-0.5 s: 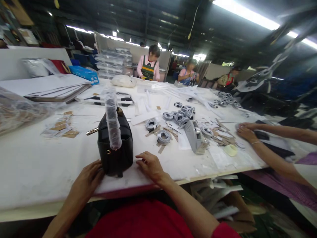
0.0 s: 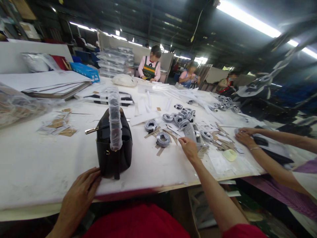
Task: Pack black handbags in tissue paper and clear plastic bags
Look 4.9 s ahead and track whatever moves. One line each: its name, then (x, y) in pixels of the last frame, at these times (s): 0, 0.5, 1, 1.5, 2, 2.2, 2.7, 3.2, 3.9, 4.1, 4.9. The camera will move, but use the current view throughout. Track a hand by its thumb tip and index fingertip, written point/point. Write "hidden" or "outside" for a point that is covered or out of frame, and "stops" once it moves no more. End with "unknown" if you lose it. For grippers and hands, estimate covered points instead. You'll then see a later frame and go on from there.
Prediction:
black handbag with wrapped handle: (114, 143) (114, 143) (114, 143) (114, 143) (114, 143) (114, 143) (114, 143) (114, 143) (111, 146) (101, 149) (105, 148)
small clear plastic sleeve: (182, 143) (182, 143) (182, 142) (182, 145) (182, 143) (181, 145) (135, 203) (127, 207) outside outside (68, 235)
left hand: (99, 181)/(102, 173) (98, 182)/(103, 173) (98, 183)/(104, 173) (98, 183)/(103, 173) (98, 183)/(102, 173) (95, 190)/(99, 183) (146, 178)/(149, 177) (143, 193)/(142, 188) (89, 207)/(89, 213) (79, 214)/(80, 219) (88, 213)/(88, 215)
right hand: (179, 139)/(178, 140) (174, 136)/(174, 137) (180, 130)/(179, 132) (180, 137)/(179, 138) (182, 146)/(181, 149) (182, 151)/(181, 152) (144, 202)/(147, 205) (137, 180)/(141, 183) (108, 183)/(115, 184) (98, 191)/(103, 188) (99, 194)/(100, 190)

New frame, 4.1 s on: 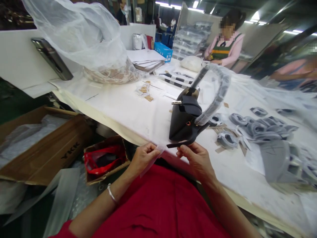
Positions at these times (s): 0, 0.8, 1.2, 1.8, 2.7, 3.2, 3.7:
black handbag with wrapped handle: (185, 118) (187, 118) (188, 117) (190, 110) (189, 108) (188, 109) (186, 112)
small clear plastic sleeve: (152, 159) (159, 158) (171, 159) (186, 141) (185, 140) (184, 148) (186, 143)
left hand: (160, 151)/(158, 154) (165, 154)/(163, 155) (177, 147)/(173, 150) (189, 129)/(183, 129) (190, 127)/(185, 130) (186, 130)/(190, 128) (186, 138)/(194, 128)
right hand: (181, 146)/(179, 146) (178, 148)/(176, 146) (185, 146)/(179, 145) (196, 133)/(190, 133) (194, 126)/(193, 133) (191, 123)/(193, 134) (194, 122)/(192, 134)

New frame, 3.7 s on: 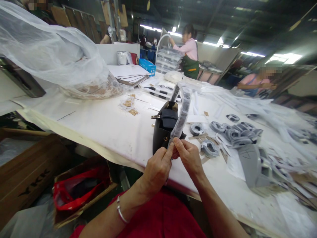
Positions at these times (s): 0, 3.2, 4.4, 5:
black handbag with wrapped handle: (166, 128) (173, 130) (166, 130) (166, 130)
small clear plastic sleeve: (167, 162) (169, 163) (163, 180) (165, 175)
left hand: (168, 156)/(174, 144) (178, 150)/(175, 156) (175, 154)/(176, 159) (174, 153)/(176, 159)
right hand: (173, 139)/(173, 150) (267, 186)/(263, 188) (173, 152)/(174, 156) (179, 159)/(170, 153)

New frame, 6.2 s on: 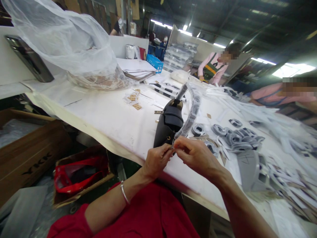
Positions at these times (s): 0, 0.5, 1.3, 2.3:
small clear plastic sleeve: (168, 155) (168, 155) (160, 169) (164, 166)
left hand: (173, 150)/(173, 154) (171, 150)/(171, 154) (171, 145)/(170, 153) (174, 154)/(172, 160)
right hand: (179, 150)/(175, 151) (176, 150)/(176, 150) (175, 146)/(173, 152) (170, 146)/(166, 149)

